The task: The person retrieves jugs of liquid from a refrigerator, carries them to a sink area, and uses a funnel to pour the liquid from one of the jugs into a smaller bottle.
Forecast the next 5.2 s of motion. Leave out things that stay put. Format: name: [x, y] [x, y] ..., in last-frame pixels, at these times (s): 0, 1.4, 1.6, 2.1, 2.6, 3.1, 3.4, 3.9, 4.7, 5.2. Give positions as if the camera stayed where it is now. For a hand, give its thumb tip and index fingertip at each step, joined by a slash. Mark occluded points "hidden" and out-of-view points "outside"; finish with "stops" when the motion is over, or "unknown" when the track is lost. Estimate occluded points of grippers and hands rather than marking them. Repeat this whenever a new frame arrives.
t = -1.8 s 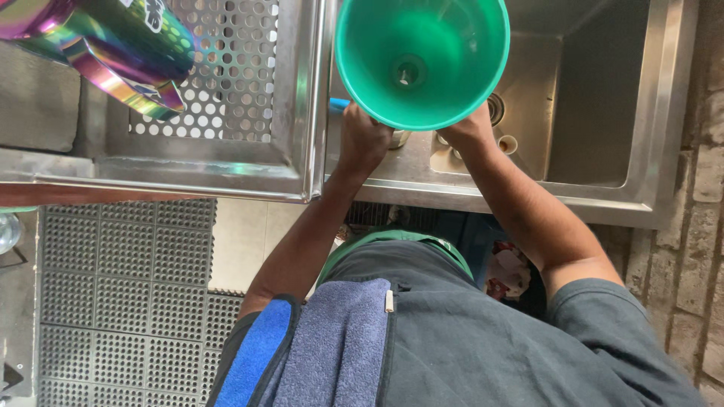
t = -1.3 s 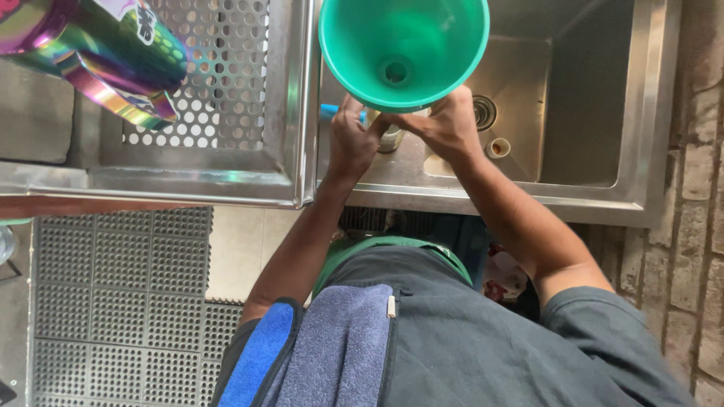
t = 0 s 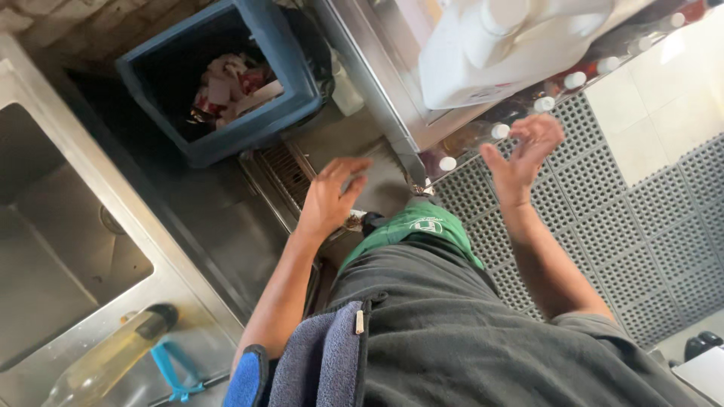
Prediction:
white plastic jug: [498, 57] [517, 38] [507, 46] [514, 33] [492, 51] [501, 45] [497, 53] [502, 49] [489, 52] [487, 51]
white jug cap: [506, 11] hidden hidden hidden hidden hidden hidden hidden outside [494, 13]
left hand: [365, 176]/[369, 159] outside unknown
right hand: [479, 145]/[534, 119] [530, 85]/outside [535, 88]/outside [534, 82]/outside [515, 92]/[528, 10] [514, 93]/[549, 3] [528, 90]/[544, 4] [522, 98]/[551, 5] [516, 97]/[548, 2] [511, 101]/[540, 9]

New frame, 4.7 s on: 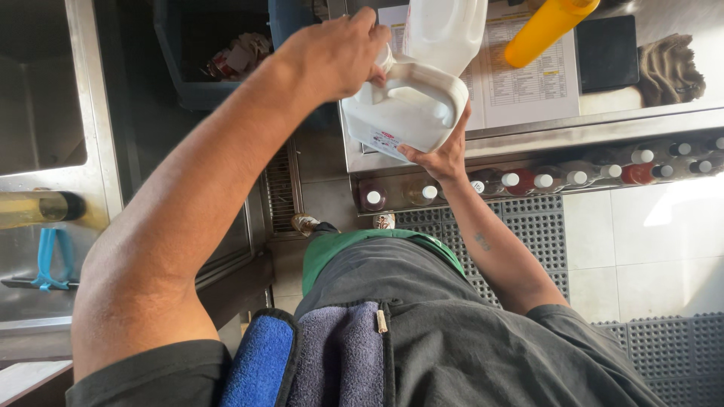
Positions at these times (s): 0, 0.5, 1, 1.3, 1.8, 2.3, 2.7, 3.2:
white plastic jug: [405, 110] [408, 110] [408, 106] [384, 130] [263, 140] [79, 142] outside outside
white jug cap: [384, 55] [380, 67] [308, 71] [246, 74] [117, 208] [86, 252] [23, 249] [23, 249]
left hand: [386, 79]/[374, 39] [382, 82]/[397, 44] [366, 13]/[362, 24] [230, 63]/[271, 40] [117, 216]/[110, 204] [92, 250]/[76, 261] [52, 146]/outside outside
right hand: [403, 151]/[455, 90] [403, 154]/[453, 94] [404, 154]/[447, 99] [390, 180]/[417, 122] [282, 180]/[281, 139] [108, 173]/[90, 123] outside outside

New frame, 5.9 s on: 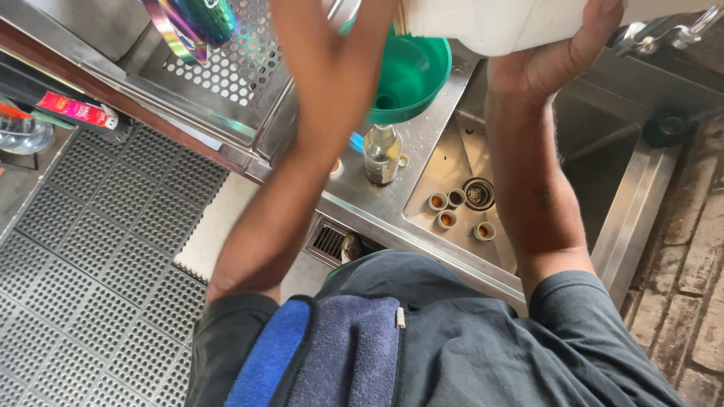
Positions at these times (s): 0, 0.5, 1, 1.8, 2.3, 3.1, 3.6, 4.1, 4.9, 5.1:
green plastic funnel: [407, 77] [392, 68] [399, 83] [394, 94] [395, 95] [393, 95] [393, 93] [392, 92] [393, 99] [395, 97]
white plastic jug: hidden hidden hidden [478, 32] [470, 29] [465, 36] hidden hidden [400, 38] [394, 36]

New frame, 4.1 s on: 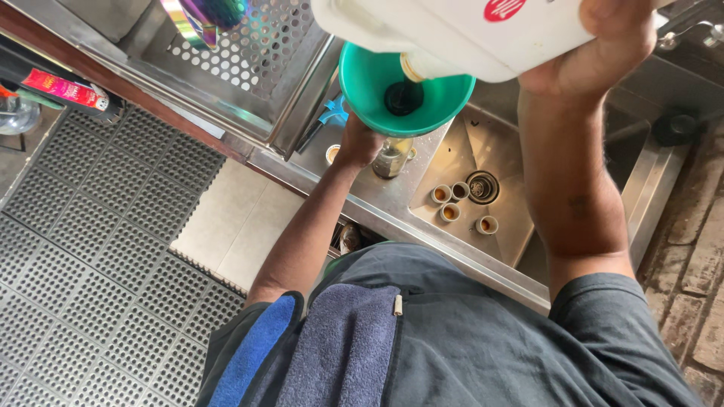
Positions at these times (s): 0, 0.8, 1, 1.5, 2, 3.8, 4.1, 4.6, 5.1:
green plastic funnel: [405, 88] [406, 95] [408, 94] [411, 94] [413, 92] [412, 95] [412, 95] [408, 101] [406, 104]
white plastic jug: hidden [431, 35] [425, 34] [413, 26] [413, 17] [400, 20] [401, 20] [390, 27] [394, 31]
left hand: [393, 121]/[395, 106] [391, 124]/[395, 117] [392, 123]/[396, 117] [392, 125]/[394, 121] [393, 123]/[395, 121] [393, 124]/[395, 120] [394, 124]/[396, 120] [394, 126]/[396, 119] [393, 122]/[398, 110]

